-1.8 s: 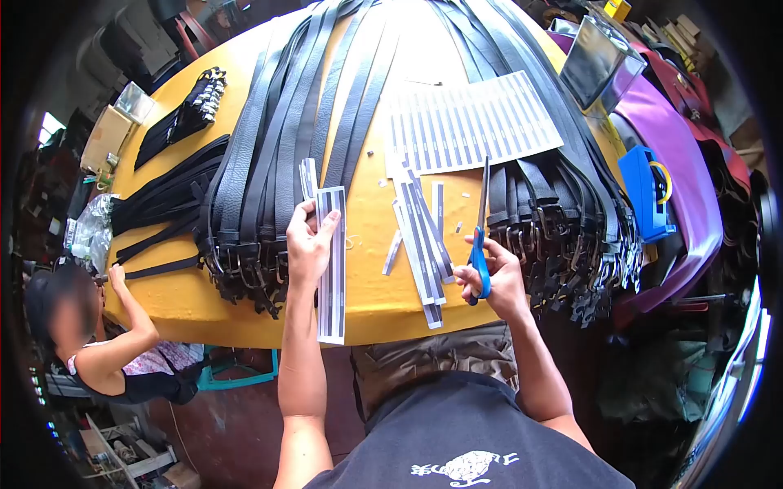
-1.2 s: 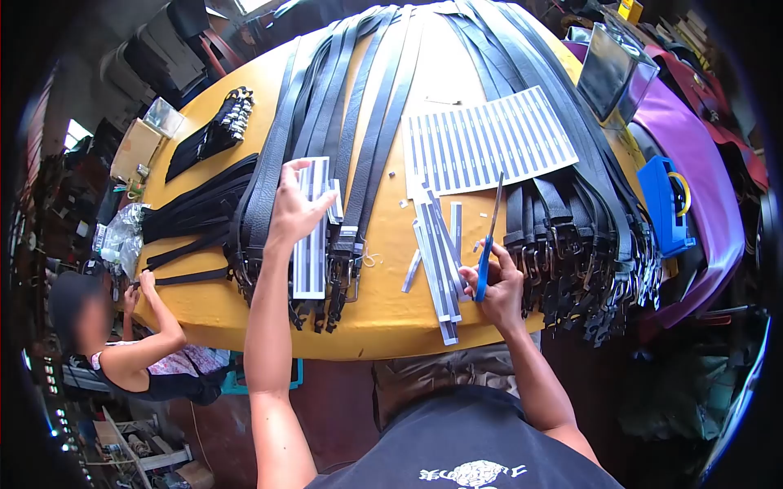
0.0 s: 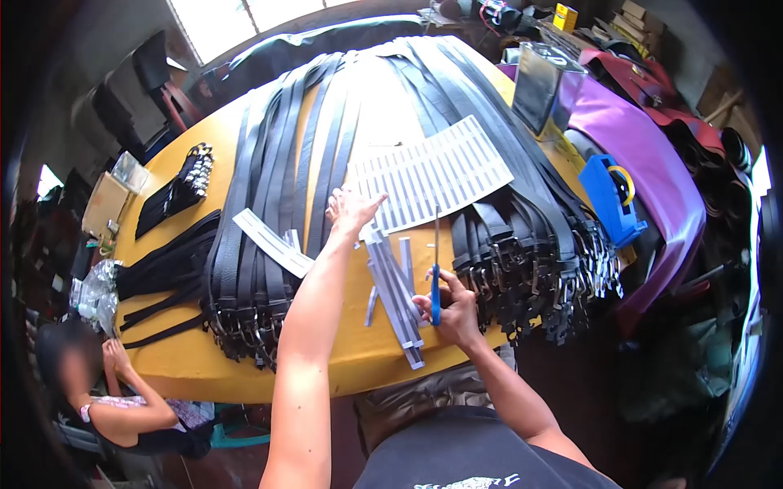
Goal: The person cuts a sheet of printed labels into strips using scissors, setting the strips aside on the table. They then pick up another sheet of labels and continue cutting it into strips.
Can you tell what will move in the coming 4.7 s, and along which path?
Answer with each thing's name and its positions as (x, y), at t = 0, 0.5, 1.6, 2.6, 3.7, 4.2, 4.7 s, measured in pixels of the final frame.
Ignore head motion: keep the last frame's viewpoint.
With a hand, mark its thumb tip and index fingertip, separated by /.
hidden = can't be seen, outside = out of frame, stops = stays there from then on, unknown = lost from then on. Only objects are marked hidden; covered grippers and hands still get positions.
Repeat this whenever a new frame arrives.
blue-handled scissors: (436, 271) (434, 270) (448, 270) (421, 274) (405, 350) stops
striped label sheet: (431, 177) (432, 175) (351, 120) (314, 302) (279, 274) (288, 270) (278, 271)
left hand: (378, 199)/(345, 193) (368, 194)/(344, 181) (261, 128)/(258, 126) (346, 371)/(350, 375) (361, 321)/(342, 305) (363, 326)/(348, 308) (364, 325)/(348, 311)
right hand: (417, 299)/(431, 271) (418, 300)/(432, 273) (426, 295)/(442, 264) (400, 304)/(408, 280) (394, 405)/(392, 357) stops

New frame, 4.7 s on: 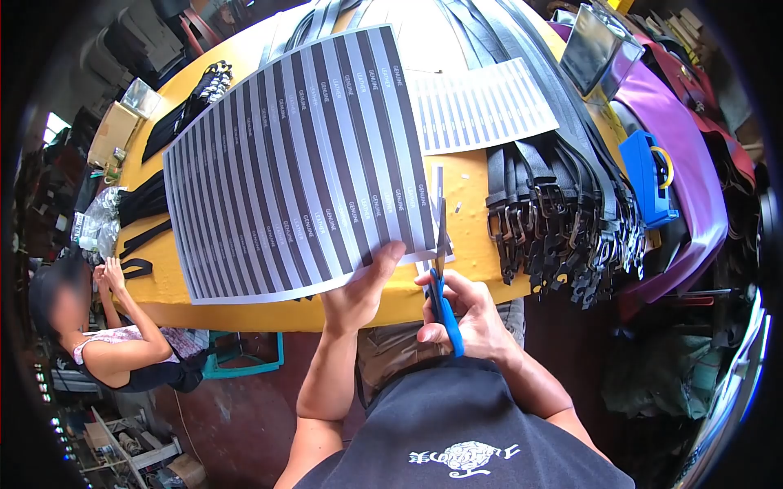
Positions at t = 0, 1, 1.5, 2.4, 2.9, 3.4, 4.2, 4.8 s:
blue-handled scissors: (438, 281) (439, 273) (435, 277) (452, 332) stops
striped label sheet: (300, 171) (297, 173) (312, 182) (338, 264) (325, 268) (325, 262) stops
left hand: (395, 246)/(378, 226) (399, 248)/(383, 230) (374, 240)/(359, 228) (415, 296)/(415, 292) (414, 302)/(412, 292) stops
right hand: (415, 342)/(419, 284) (416, 323)/(420, 284) (415, 325)/(420, 289) (430, 344)/(434, 328) (429, 335)/(432, 317) (429, 335)/(430, 312) (429, 331)/(431, 311) (431, 332)/(432, 304)

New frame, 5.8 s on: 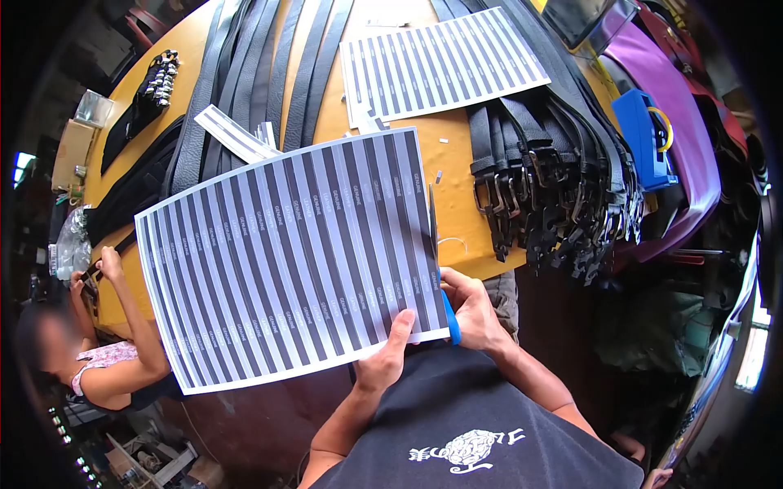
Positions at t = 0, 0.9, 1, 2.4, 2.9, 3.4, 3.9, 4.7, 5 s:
blue-handled scissors: (448, 308) (451, 311) (451, 310) (454, 298) (453, 289) (451, 286) (452, 286) (451, 263) (462, 215)
striped label sheet: (291, 260) (294, 258) (294, 257) (298, 265) (295, 275) (295, 276) (295, 276) (300, 281) (282, 280)
left hand: (405, 313)/(394, 294) (409, 314)/(398, 298) (409, 314)/(397, 298) (416, 323)/(407, 306) (419, 329)/(411, 314) (418, 329)/(410, 312) (420, 332)/(412, 311) (421, 334)/(413, 313) (399, 322)/(391, 308)
right hand: (419, 321)/(416, 275) (420, 320)/(418, 277) (420, 319)/(418, 276) (418, 304)/(421, 258) (421, 291)/(422, 253) (421, 288)/(419, 252) (420, 287)/(420, 252) (420, 266)/(421, 236) (436, 246)/(436, 226)

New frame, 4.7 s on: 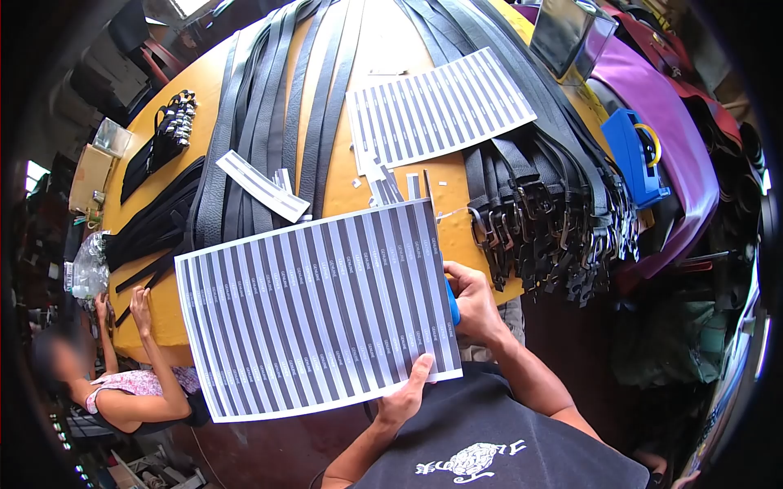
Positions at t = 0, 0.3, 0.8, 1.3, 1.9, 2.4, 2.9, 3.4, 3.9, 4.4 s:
blue-handled scissors: (450, 293) (459, 251) (514, 228) (667, 198) (649, 198) (456, 200) (450, 205) (450, 207) (453, 205) (452, 212)
striped label sheet: (318, 312) (302, 311) (336, 249) (518, 100) (522, 145) (333, 237) stops
thin white paper trimming: (449, 215) (449, 215) (445, 230) (442, 239) (337, 309) (340, 380) (263, 363) (306, 395) (325, 400) (339, 362)
left hand: (425, 357)/(418, 340) (407, 348)/(399, 336) (444, 355)/(433, 332) (435, 221)/(418, 207) (377, 254)/(387, 247) (343, 343)/(350, 339) (278, 327)/(288, 347) (284, 351)/(299, 359) (312, 345)/(315, 364) (344, 335)/(366, 344)
right hand: (423, 297)/(423, 271) (437, 279)/(437, 262) (473, 269)/(487, 227) (616, 200)/(641, 177) (611, 211)/(621, 185) (427, 228)/(437, 207) (423, 227)/(432, 211) (424, 229)/(433, 214) stops

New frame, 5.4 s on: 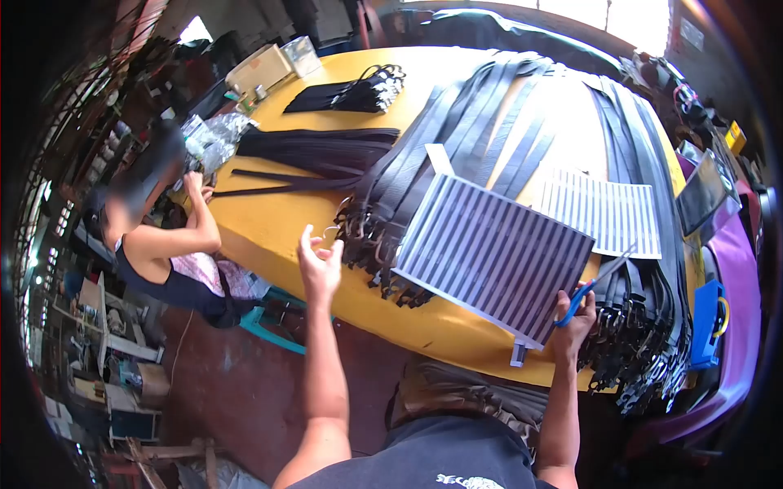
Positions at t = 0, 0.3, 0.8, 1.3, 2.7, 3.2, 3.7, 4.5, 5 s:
blue-handled scissors: (590, 287) (610, 264) (634, 271) (561, 298) (519, 358) (522, 357) (524, 354) (525, 349) (524, 347)
striped label sheet: (494, 258) (497, 253) (470, 245) (450, 270) (455, 245) (451, 244) stops
thin white paper trimming: (328, 231) (309, 229) hidden hidden hidden hidden hidden hidden hidden
left hand: (340, 243)/(312, 228) (490, 368)/(492, 345) (530, 363)/(534, 341) (478, 333)/(473, 327) (511, 319)/(503, 301) (510, 324)/(503, 303) (514, 321)/(510, 306) (515, 322)/(513, 312) (516, 321)/(513, 313)
right hand: (565, 294)/(575, 287) (580, 273)/(595, 258) (599, 290)/(608, 266) (539, 317)/(547, 302) (495, 394)/(507, 353) (496, 391)/(506, 347) (497, 389)/(509, 345) (498, 382)/(508, 346) (498, 378)/(506, 347)

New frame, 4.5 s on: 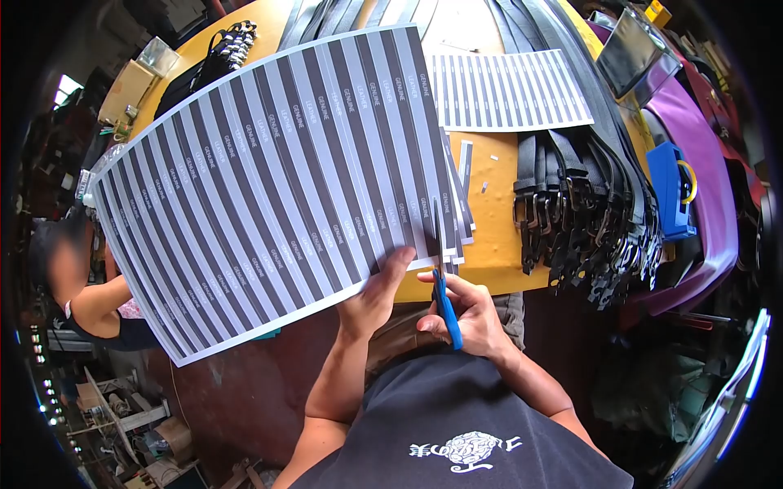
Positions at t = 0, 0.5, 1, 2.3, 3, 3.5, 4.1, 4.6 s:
blue-handled scissors: (440, 276) (440, 274) (439, 273) (460, 296) (462, 297) (461, 293) (458, 295) (464, 298)
striped label sheet: (279, 189) (277, 190) (280, 186) (324, 206) (320, 209) (319, 209) (309, 212) (315, 221)
left hand: (405, 254)/(397, 242) (406, 252)/(398, 243) (410, 253)/(399, 242) (419, 269)/(404, 252) (420, 274)/(401, 253) (419, 274)/(401, 257) (418, 281)/(401, 263) (421, 289)/(403, 268)
right hand: (418, 327)/(420, 277) (417, 323)/(420, 278) (419, 319)/(421, 279) (434, 304)/(439, 260) (439, 302)/(441, 262) (439, 303)/(440, 264) (433, 303)/(435, 260) (433, 293)/(438, 251)

